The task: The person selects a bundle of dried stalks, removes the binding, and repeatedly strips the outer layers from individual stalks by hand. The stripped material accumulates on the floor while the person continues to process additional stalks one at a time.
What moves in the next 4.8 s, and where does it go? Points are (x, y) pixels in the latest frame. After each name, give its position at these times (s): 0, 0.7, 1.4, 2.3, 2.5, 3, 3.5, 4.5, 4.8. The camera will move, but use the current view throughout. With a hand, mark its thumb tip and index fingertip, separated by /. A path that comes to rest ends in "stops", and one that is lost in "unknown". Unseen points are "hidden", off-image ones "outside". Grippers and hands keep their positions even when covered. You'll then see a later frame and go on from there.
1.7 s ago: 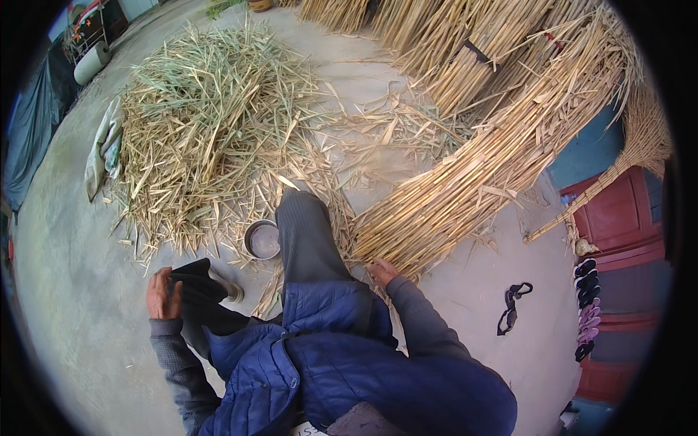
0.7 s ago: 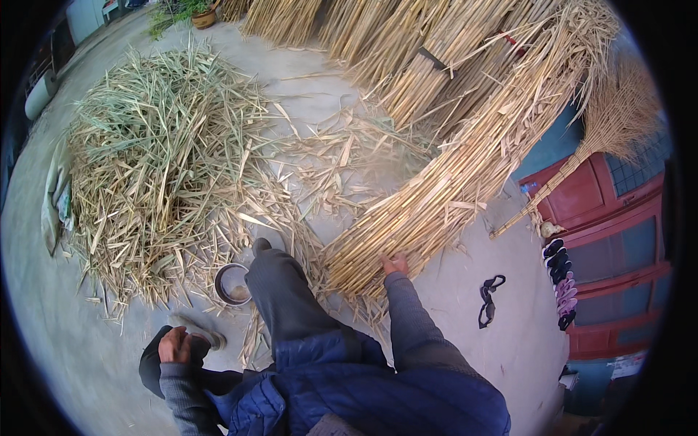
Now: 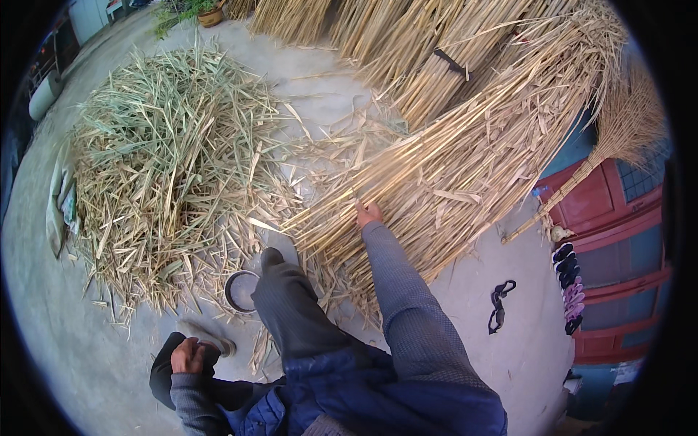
thin dried reed stalk: hidden hidden hidden hidden hidden hidden (395, 189) (277, 176) (209, 180)
left hand: (202, 351)/(195, 343) (203, 348)/(195, 340) (207, 329)/(203, 324) (258, 296)/(255, 292) (262, 306)/(261, 309) (253, 300)/(251, 299) (247, 300)/(242, 301) (199, 271)/(185, 259) (178, 265)/(167, 256)
right hand: (359, 205)/(365, 211) (389, 238)/(394, 239) (366, 215)/(368, 212) (343, 229)/(345, 228) (353, 224)/(356, 222) (379, 202)/(382, 208) (369, 192)/(371, 196) (266, 181)/(266, 185) (183, 207)/(193, 214)

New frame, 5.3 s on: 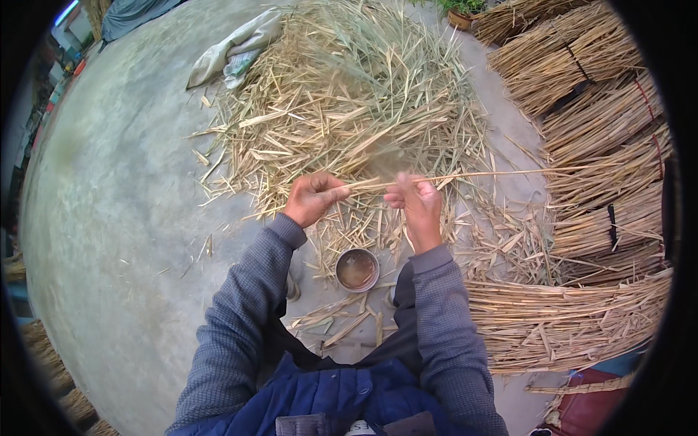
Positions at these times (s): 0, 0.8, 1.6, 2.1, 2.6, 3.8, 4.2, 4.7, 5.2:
thin dried reed stalk: (442, 178) (447, 178) (392, 181) (356, 188) (355, 188) (373, 187) (376, 186) (374, 185) (370, 191)
left hand: (346, 192)/(344, 191) (349, 186)/(347, 172) (363, 195)/(358, 187) (366, 193)/(360, 189) (370, 194)/(360, 190) (334, 176)/(326, 166) (343, 192)/(336, 187) (344, 192)/(336, 187) (365, 196)/(360, 189)
right hand: (403, 174)/(398, 180) (414, 174)/(411, 178) (412, 173)/(407, 175) (414, 175)/(411, 177) (414, 175)/(410, 176) (418, 177)/(411, 178) (416, 176)/(409, 178) (425, 176)/(419, 177) (399, 180)/(394, 184)

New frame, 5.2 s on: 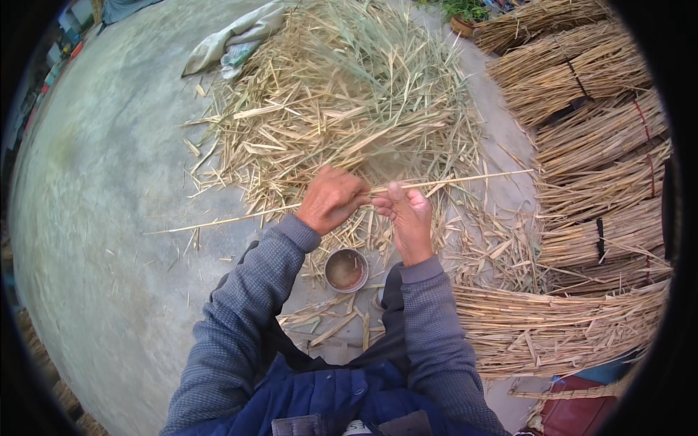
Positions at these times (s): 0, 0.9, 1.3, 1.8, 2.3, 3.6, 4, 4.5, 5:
thin dried reed stalk: (369, 193) (413, 192) (411, 191) (355, 219) (338, 235) (445, 195) (444, 199) (343, 224) (350, 230)
left hand: (364, 198)/(359, 191) (352, 180)/(350, 179) (299, 144)/(298, 146) (306, 137)/(306, 137) (297, 133)/(297, 132) (368, 203)/(368, 202) (340, 163)/(341, 162) (316, 144)/(317, 146) (308, 142)/(312, 146)
right hand: (399, 184)/(393, 187) (399, 187)/(394, 191) (418, 184)/(411, 189) (347, 227)/(342, 222) (342, 244)/(321, 250) (460, 190)/(454, 187) (448, 188)/(440, 185) (321, 264)/(319, 271) (320, 255)/(316, 248)

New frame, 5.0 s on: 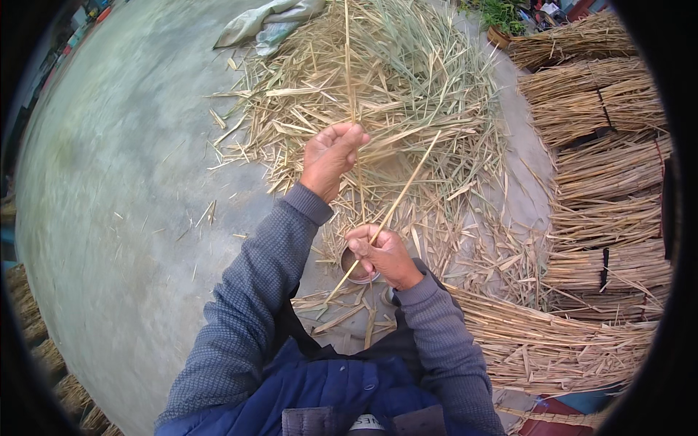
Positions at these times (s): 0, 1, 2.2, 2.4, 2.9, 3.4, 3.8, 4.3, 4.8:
thin dried reed stalk: (384, 221) (461, 203) hidden hidden hidden hidden hidden hidden hidden
left hand: (357, 128)/(359, 132) (386, 176)/(383, 181) (378, 202)/(374, 195) (379, 203)/(374, 195) (377, 204)/(372, 195) (377, 205)/(373, 195) (376, 210)/(373, 200) (371, 207)/(369, 199) (373, 213)/(370, 203)
right hand: (352, 243)/(347, 235) (466, 193)/(458, 192) (487, 305)/(489, 304) (493, 300)/(494, 301) (503, 297)/(502, 299) (496, 309)/(497, 310) (509, 309)/(507, 311) (497, 327)/(497, 333) (505, 341)/(502, 347)

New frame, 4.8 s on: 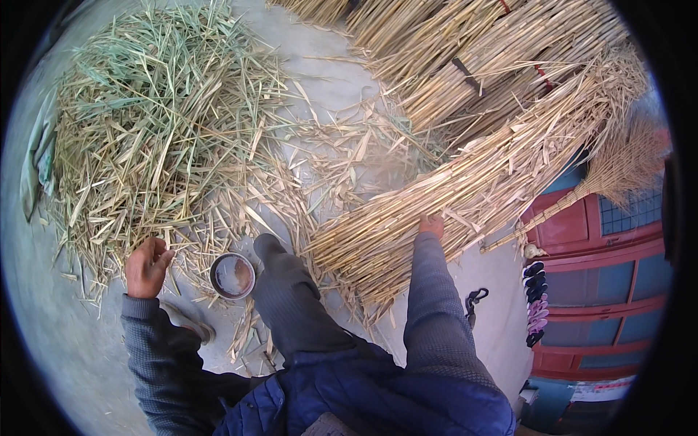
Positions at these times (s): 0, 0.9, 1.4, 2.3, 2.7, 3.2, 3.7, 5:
long dried reed stalk with leafy tip: hidden (453, 155) (295, 120) (275, 148) (276, 157) (355, 118) (361, 114) (344, 153)
left hand: (169, 257)/(161, 251) (174, 262)/(163, 256) (134, 241)/(117, 228) (173, 229)/(165, 220) (171, 235)/(165, 229) (173, 230)/(168, 228) (148, 229)/(134, 226) (145, 266)/(140, 260)
right hand: (423, 212)/(426, 218) (408, 163)/(408, 165) (305, 107)/(301, 115) (284, 129)/(279, 143) (243, 161)/(243, 170) (249, 162)/(247, 174) (252, 158)/(249, 167) (285, 173)/(286, 175)

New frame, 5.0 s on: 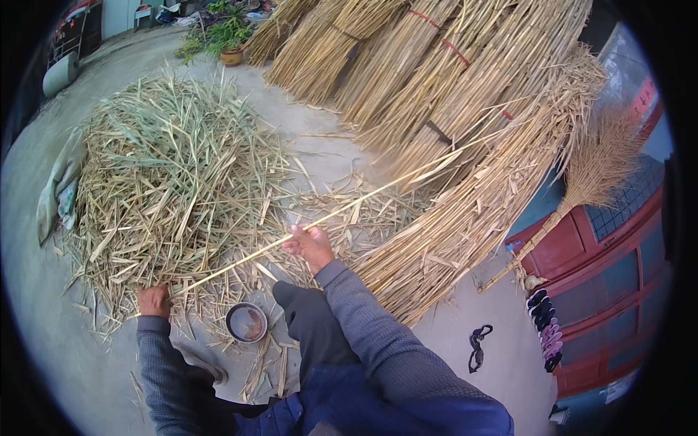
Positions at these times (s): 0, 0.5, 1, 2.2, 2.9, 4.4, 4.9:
long dried reed stalk with leafy tip: (338, 211) (255, 228) (242, 243) (248, 245) (240, 256) (212, 251) (200, 258)
left hand: (169, 302)/(165, 296) (134, 298)/(136, 298) (195, 276)/(189, 269) (185, 280)/(183, 277) (124, 269)/(126, 271) (163, 284)/(159, 283) (184, 276)/(177, 272)
right hand: (294, 227)/(295, 229) (273, 210)/(273, 214) (226, 244)/(224, 245) (226, 250)/(225, 250) (224, 263)/(220, 263) (218, 242)/(219, 241) (216, 242)/(214, 247)

